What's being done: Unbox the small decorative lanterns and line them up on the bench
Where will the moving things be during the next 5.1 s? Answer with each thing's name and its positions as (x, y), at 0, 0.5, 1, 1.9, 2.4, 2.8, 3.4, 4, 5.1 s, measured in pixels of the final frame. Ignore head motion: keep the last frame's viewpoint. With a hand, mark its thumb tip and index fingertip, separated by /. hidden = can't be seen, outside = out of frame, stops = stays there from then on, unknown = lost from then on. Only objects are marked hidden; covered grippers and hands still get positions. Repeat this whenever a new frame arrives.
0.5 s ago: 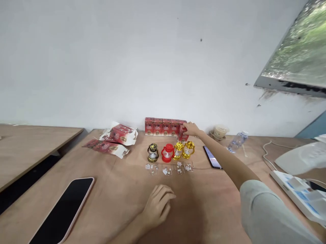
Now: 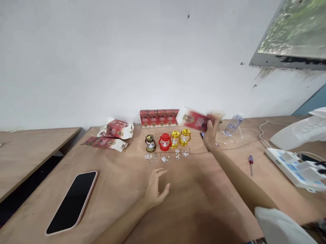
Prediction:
red lantern box: (196, 121) (166, 174) (159, 173) (159, 175) (137, 153) (157, 149) (153, 147) (149, 150) (152, 146)
left hand: (165, 183)/(166, 171) (157, 173)/(155, 164) (147, 166)/(146, 159) (154, 187)/(145, 173) (147, 158)/(141, 141) (162, 156)/(154, 125) (154, 149)/(161, 131) (151, 163)/(148, 136) (150, 148)/(156, 131)
right hand: (204, 123)/(199, 115) (184, 165)/(176, 159) (184, 167)/(177, 166) (182, 165)/(182, 169) (209, 143)/(209, 147) (204, 138)/(204, 135) (154, 153)/(160, 146) (163, 158)/(165, 148) (157, 144)/(168, 146)

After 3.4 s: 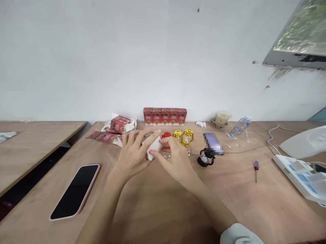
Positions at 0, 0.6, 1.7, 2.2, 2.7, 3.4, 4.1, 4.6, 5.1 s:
red lantern box: (153, 146) (149, 149) (152, 144) (154, 168) (97, 161) (105, 154) stops
small black lantern: (206, 158) (206, 158) (206, 158) (206, 158) (206, 158) (199, 157) (172, 166) (170, 167) (167, 173)
left hand: (154, 148)/(161, 131) (151, 162)/(149, 135) (151, 147)/(158, 130) (146, 166)/(161, 157) (101, 160)/(117, 151) (118, 167)/(114, 156) (172, 181)/(167, 168) (163, 172)/(161, 170) (164, 172)/(162, 172)
right hand: (154, 152)/(160, 145) (163, 158)/(164, 149) (158, 144)/(168, 146) (165, 157)/(160, 159) (196, 165)/(189, 159) (203, 154)/(202, 148) (177, 177)/(177, 175) (189, 164)/(190, 173) (184, 164)/(185, 174)

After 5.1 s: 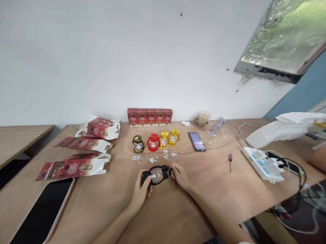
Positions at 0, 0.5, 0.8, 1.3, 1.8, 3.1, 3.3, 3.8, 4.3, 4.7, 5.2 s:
small black lantern: (156, 176) (163, 176) (163, 181) (169, 185) (165, 184) (151, 170) (150, 171) (154, 172) (160, 174) (162, 173) (153, 172)
thin wire lantern handle: (171, 171) (175, 162) (177, 157) (180, 150) stops
small white battery cover: hidden hidden (159, 183) (171, 184) hidden (157, 172) (156, 173) (160, 174) (162, 175) (164, 173) (175, 159)
left hand: (153, 174)/(151, 174) (154, 180)/(148, 174) (157, 183)/(153, 171) (164, 180)/(166, 172) (164, 181)/(166, 172) (153, 173)/(155, 163) (155, 174)/(155, 165) (157, 176)/(158, 167) (160, 176)/(159, 165) (160, 175)/(159, 165) (156, 175)/(153, 165)
right hand: (172, 164)/(173, 173) (192, 146)/(189, 149) (184, 152)/(184, 154) (174, 176)/(174, 176) (168, 180)/(166, 181) (182, 154)/(186, 148) (168, 169)/(168, 165) (160, 178)/(158, 177) (161, 178)/(158, 171) (164, 177)/(158, 173) (187, 147)/(185, 149)

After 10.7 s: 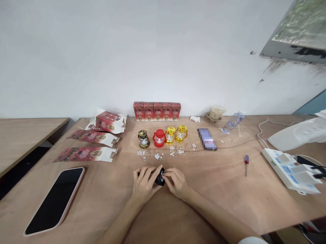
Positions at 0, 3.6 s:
small black lantern: (158, 176) (194, 131)
right hand: (165, 177)/(162, 177) (191, 147)/(187, 145)

